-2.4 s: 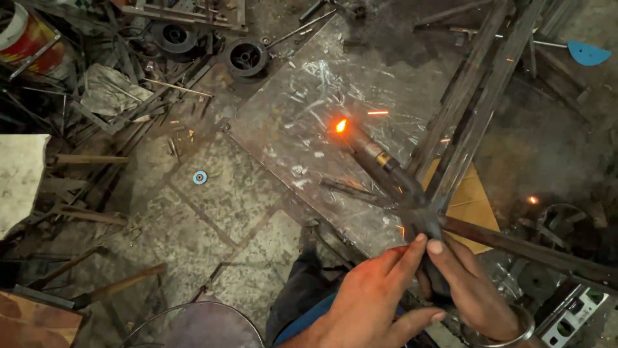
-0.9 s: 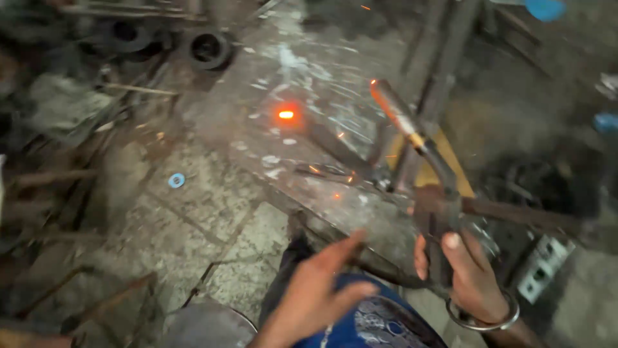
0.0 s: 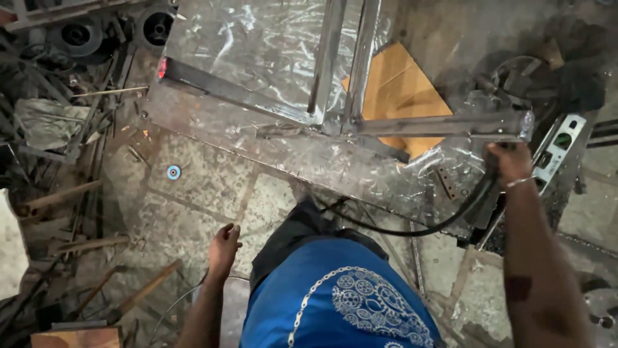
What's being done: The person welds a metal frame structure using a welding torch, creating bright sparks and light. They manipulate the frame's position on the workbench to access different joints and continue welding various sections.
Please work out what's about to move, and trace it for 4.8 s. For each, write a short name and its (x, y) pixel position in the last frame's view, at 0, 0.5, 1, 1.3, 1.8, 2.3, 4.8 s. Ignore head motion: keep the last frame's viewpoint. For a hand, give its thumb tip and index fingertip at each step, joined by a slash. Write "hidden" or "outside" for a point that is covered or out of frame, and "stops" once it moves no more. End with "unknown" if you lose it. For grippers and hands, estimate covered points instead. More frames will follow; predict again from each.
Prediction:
welding torch with black handle and cable: (494, 135) (466, 139) (466, 139) (466, 139) (466, 139) (466, 139) (460, 177)
square-tube metal frame with cross legs: (346, 48) (346, 48) (346, 48) (346, 48) (346, 48) (337, 3) (332, 44)
left hand: (238, 228)/(232, 226) (222, 192)/(226, 193) (215, 94)/(228, 93) (269, 45)/(281, 51) (316, 15)/(322, 26) (335, 6)/(341, 20) (232, 129)/(237, 133)
right hand: (490, 145)/(499, 133) (463, 184)/(495, 168) (348, 227)/(368, 218) (335, 227)/(358, 225) (287, 204)/(306, 204) (270, 211)/(286, 211) (448, 191)/(448, 195)

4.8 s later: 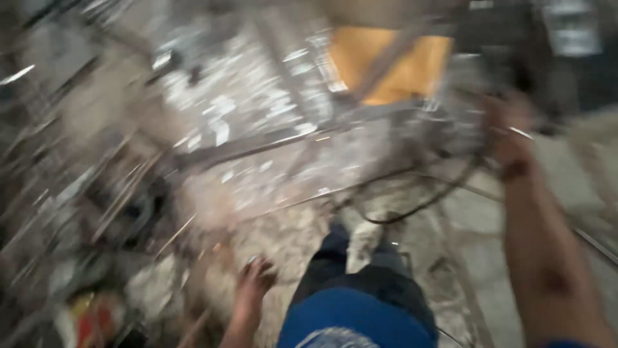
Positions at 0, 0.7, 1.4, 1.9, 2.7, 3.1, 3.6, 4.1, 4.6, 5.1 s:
welding torch with black handle and cable: (494, 92) (326, 265) (201, 329) (200, 328) (194, 326) (198, 323) (197, 321) (195, 320) (200, 317) (195, 320)
left hand: (256, 269)/(264, 265) (304, 307)/(297, 277) (290, 341)/(247, 292) (291, 338)/(249, 291) (286, 338)/(247, 289) (289, 338)/(249, 289) (287, 334)/(248, 287) stops
right hand: (490, 107)/(493, 108) (366, 252)/(362, 246) (280, 273)/(265, 272) (276, 273)/(264, 273) (271, 275)/(260, 274) (271, 273)/(257, 267) (270, 275)/(258, 267) (269, 271)/(268, 277) (271, 274)/(260, 273) (268, 274)/(255, 274)

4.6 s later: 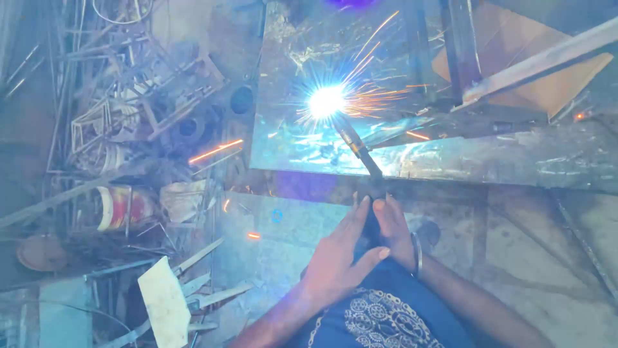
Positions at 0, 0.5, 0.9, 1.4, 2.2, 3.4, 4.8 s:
welding torch with black handle and cable: (375, 180) (370, 179) (369, 178) (366, 179) (364, 178) (364, 182) (356, 179)
left hand: (385, 251)/(361, 195) (381, 251)/(360, 196) (380, 250)/(358, 196) (377, 250)/(354, 196) (375, 249)/(352, 195) (373, 252)/(353, 198) (368, 248)/(342, 196)
right hand: (377, 200)/(358, 196) (375, 198)/(354, 195) (373, 198)/(353, 194) (370, 198)/(351, 197) (369, 198)/(350, 194) (367, 200)/(350, 190) (360, 196)/(341, 196)

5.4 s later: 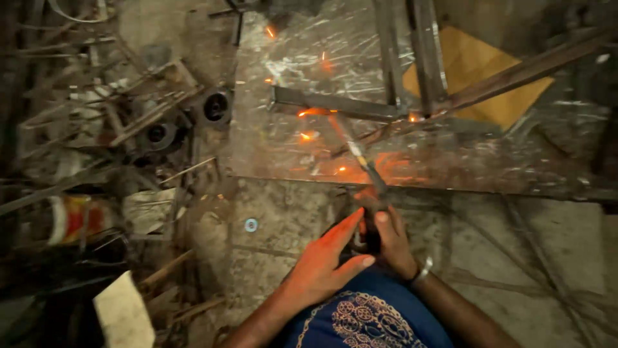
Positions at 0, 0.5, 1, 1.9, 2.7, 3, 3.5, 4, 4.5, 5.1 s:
welding torch with black handle and cable: (377, 191) (602, 132) (580, 107) (554, 210) outside outside outside stops
square-tube metal frame with cross legs: (408, 58) (408, 58) (408, 58) (408, 58) (408, 58) (408, 58) (408, 58) outside outside outside
left hand: (369, 260)/(355, 207) (356, 251)/(343, 223) (351, 242)/(341, 227) (358, 246)/(356, 230) (361, 236)/(358, 221) (336, 234)/(331, 218) (294, 117)/(305, 117) outside outside outside
right hand: (382, 213)/(363, 198) (609, 123)/(593, 133) (576, 138)/(579, 123) (539, 225)/(506, 228) outside outside (581, 184)/(615, 175) (470, 255)/(504, 260) (440, 258)/(465, 266) (399, 259)/(422, 268)

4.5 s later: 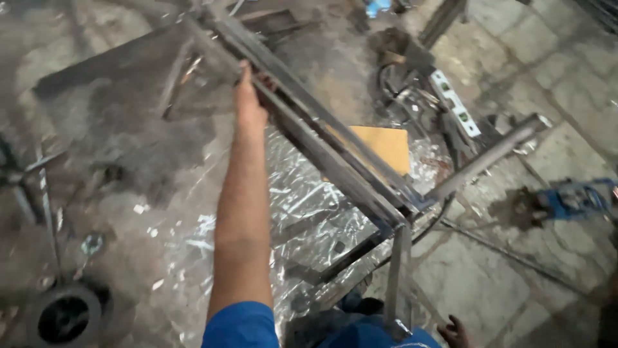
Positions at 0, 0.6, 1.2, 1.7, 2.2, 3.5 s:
welding torch with black handle and cable: (448, 126) (448, 126) (448, 126) (448, 126) (448, 126) (415, 146)
square-tube metal frame with cross legs: (304, 121) (269, 82) (212, 65) (204, 117) (249, 156) (287, 266)
left hand: (244, 62)/(256, 73) (230, 7)/(229, 24) (222, 57)/(213, 74) (247, 163)/(245, 177) (309, 191)/(298, 199) outside
right hand: (433, 319)/(446, 307) outside/(430, 340) outside outside/(448, 335) (411, 346)/(406, 332) (409, 160)/(420, 149)

